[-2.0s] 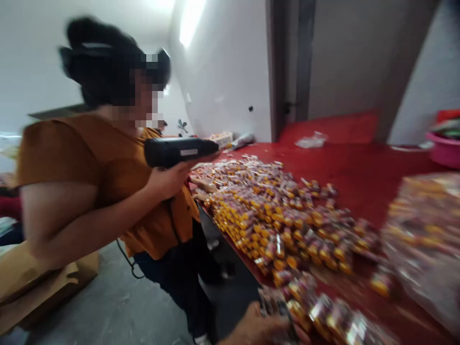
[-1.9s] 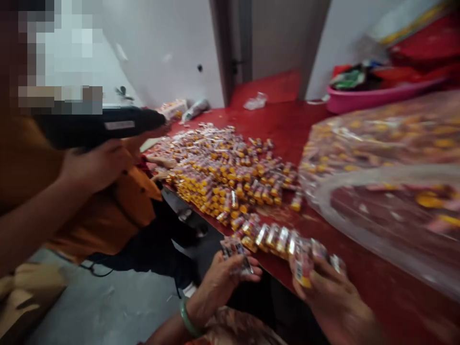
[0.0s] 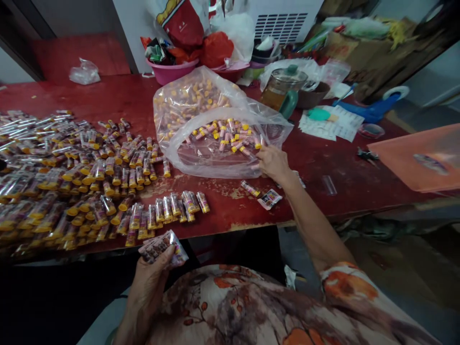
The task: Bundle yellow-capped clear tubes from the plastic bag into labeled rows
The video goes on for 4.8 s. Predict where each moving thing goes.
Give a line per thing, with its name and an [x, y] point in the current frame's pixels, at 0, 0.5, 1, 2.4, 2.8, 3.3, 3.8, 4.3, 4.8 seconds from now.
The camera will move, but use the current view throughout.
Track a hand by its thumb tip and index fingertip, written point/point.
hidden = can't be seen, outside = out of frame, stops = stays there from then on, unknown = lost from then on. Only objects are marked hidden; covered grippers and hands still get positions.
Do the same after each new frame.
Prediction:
stack of printed label sleeves: [161, 248] [175, 233] [174, 231] [148, 242] [147, 242] [149, 242] [151, 244] [149, 247] [151, 248]
yellow-capped clear tube: hidden [265, 167] [203, 219] [194, 228] [190, 243] [187, 242] [186, 246] [179, 243] [179, 244]
left hand: [175, 246]/[169, 239] [190, 231]/[184, 225] [191, 230]/[188, 224] [165, 233]/[161, 230] [164, 232]/[160, 229] [166, 232]/[163, 231] [169, 236]/[166, 235] [165, 239]/[162, 236] [168, 240]/[164, 240]

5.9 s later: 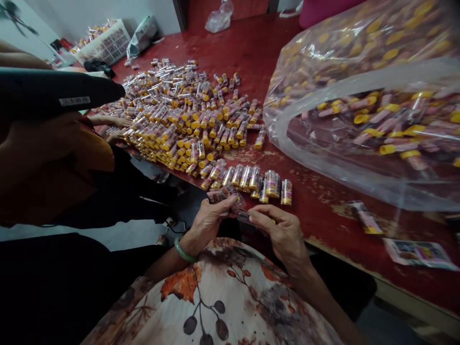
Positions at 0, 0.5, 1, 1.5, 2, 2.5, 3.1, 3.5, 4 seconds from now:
stack of printed label sleeves: [223, 196] [225, 201] [224, 202] [222, 201] [232, 208] [235, 209] [233, 206] [237, 208] [237, 209]
yellow-capped clear tube: [248, 218] [262, 222] [250, 215] [253, 222] [252, 231] [259, 238] [292, 240] [284, 244] [263, 229]
left hand: [236, 196]/[233, 198] [238, 197]/[234, 200] [236, 198]/[235, 201] [236, 200]/[233, 201] [249, 211]/[245, 209] [253, 212]/[249, 209] [249, 207]/[244, 208] [253, 208]/[250, 208] [257, 219]/[253, 215]
right hand: [252, 214]/[250, 214] [256, 222]/[259, 216] [249, 223]/[256, 218] [248, 222]/[254, 219] [252, 221]/[251, 221] [259, 225]/[258, 227] [291, 241]/[284, 231] [282, 250]/[286, 243] [260, 246]/[262, 240]

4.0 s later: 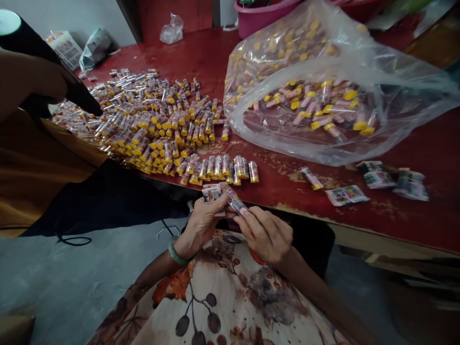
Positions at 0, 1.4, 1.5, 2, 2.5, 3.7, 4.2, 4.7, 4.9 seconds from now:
stack of printed label sleeves: [213, 194] [227, 208] [228, 209] [228, 208] [222, 203] [196, 179] [154, 146] [136, 136] [134, 134]
yellow-capped clear tube: [238, 205] [248, 206] [249, 207] [248, 207] [242, 201] [215, 172] [168, 134] [143, 121] [135, 117]
left hand: [231, 196]/[229, 196] [250, 215]/[245, 209] [250, 217]/[245, 210] [249, 215]/[246, 211] [242, 208]/[246, 209] [211, 176]/[215, 175] [164, 136]/[169, 137] [140, 119]/[148, 125] [137, 117]/[141, 121]
right hand: [239, 221]/[238, 213] [259, 223]/[252, 217] [259, 224]/[252, 219] [259, 222]/[255, 219] [262, 222]/[262, 220] [225, 194]/[228, 177] [182, 146]/[173, 142] [158, 125]/[150, 124] [149, 134]/[137, 124]

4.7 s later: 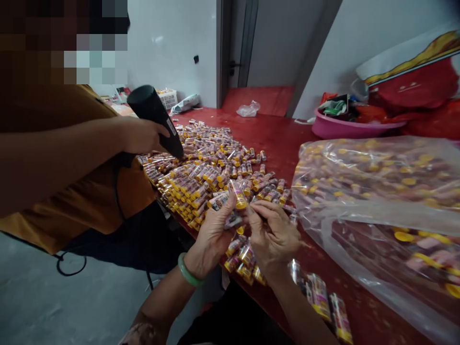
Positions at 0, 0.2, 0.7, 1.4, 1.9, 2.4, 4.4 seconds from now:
stack of printed label sleeves: [221, 203] [218, 199] [205, 198] [210, 203] [211, 206] [211, 204] [202, 195]
yellow-capped clear tube: [238, 195] [230, 187] [217, 183] [217, 183] [220, 182] [219, 183] [234, 114]
left hand: [238, 194]/[236, 195] [232, 187]/[229, 188] [221, 184]/[223, 186] [218, 187]/[217, 176] [221, 190]/[222, 181] [217, 185]/[216, 180] [201, 173]/[206, 179]
right hand: [255, 209]/[249, 207] [238, 211]/[234, 199] [218, 206]/[218, 193] [217, 212]/[219, 193] [221, 212]/[221, 194] [220, 213]/[222, 198] [223, 221]/[220, 205]

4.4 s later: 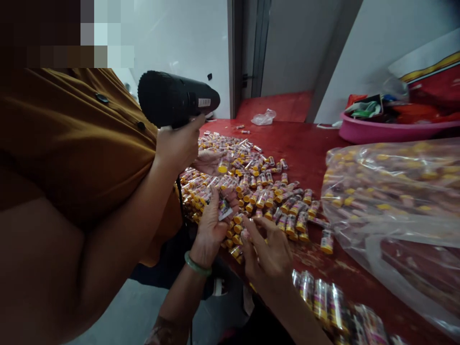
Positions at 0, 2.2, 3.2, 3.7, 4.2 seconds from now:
stack of printed label sleeves: [224, 209] [286, 280] [261, 266] [251, 258] [267, 262]
yellow-capped clear tube: [245, 235] [348, 317] [325, 310] [320, 306] [315, 303]
left hand: [222, 186]/[227, 192] [335, 302]/[320, 289] [280, 262]/[273, 255] [268, 252]/[263, 252] [293, 267]/[284, 254]
right hand: [248, 236]/[244, 220] [339, 316]/[331, 313] [320, 314]/[334, 304] unknown

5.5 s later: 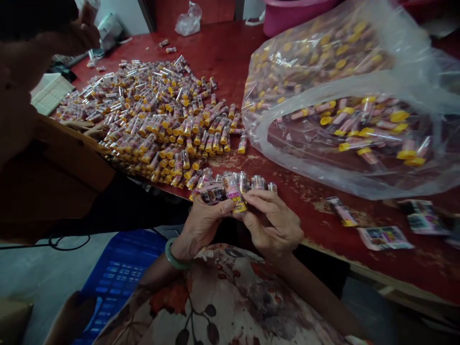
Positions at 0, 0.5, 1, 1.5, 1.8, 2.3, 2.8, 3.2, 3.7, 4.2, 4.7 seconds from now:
stack of printed label sleeves: [213, 195] [215, 196] [216, 197] [215, 196] [215, 198] [222, 204] [222, 203] [218, 198] [216, 199] stops
yellow-capped clear tube: [236, 194] [238, 195] [239, 193] [239, 192] [237, 195] [245, 208] [244, 209] [239, 201] stops
left hand: [236, 202]/[230, 190] [240, 206]/[232, 189] [245, 207]/[235, 190] [240, 203]/[232, 189] [241, 205]/[238, 197] [246, 216]/[248, 208] [244, 215]/[245, 207] [238, 205]/[236, 194] [239, 206]/[237, 195] [238, 208]/[237, 196] [239, 209]/[238, 200]
right hand: [246, 207]/[244, 197] [250, 210]/[245, 203] [251, 209]/[246, 202] [251, 210]/[247, 205] [260, 203]/[259, 186] [250, 199]/[249, 186] [248, 199]/[246, 187] [242, 221]/[248, 205] [253, 220]/[243, 212] [246, 217]/[239, 210] [258, 222]/[249, 214]

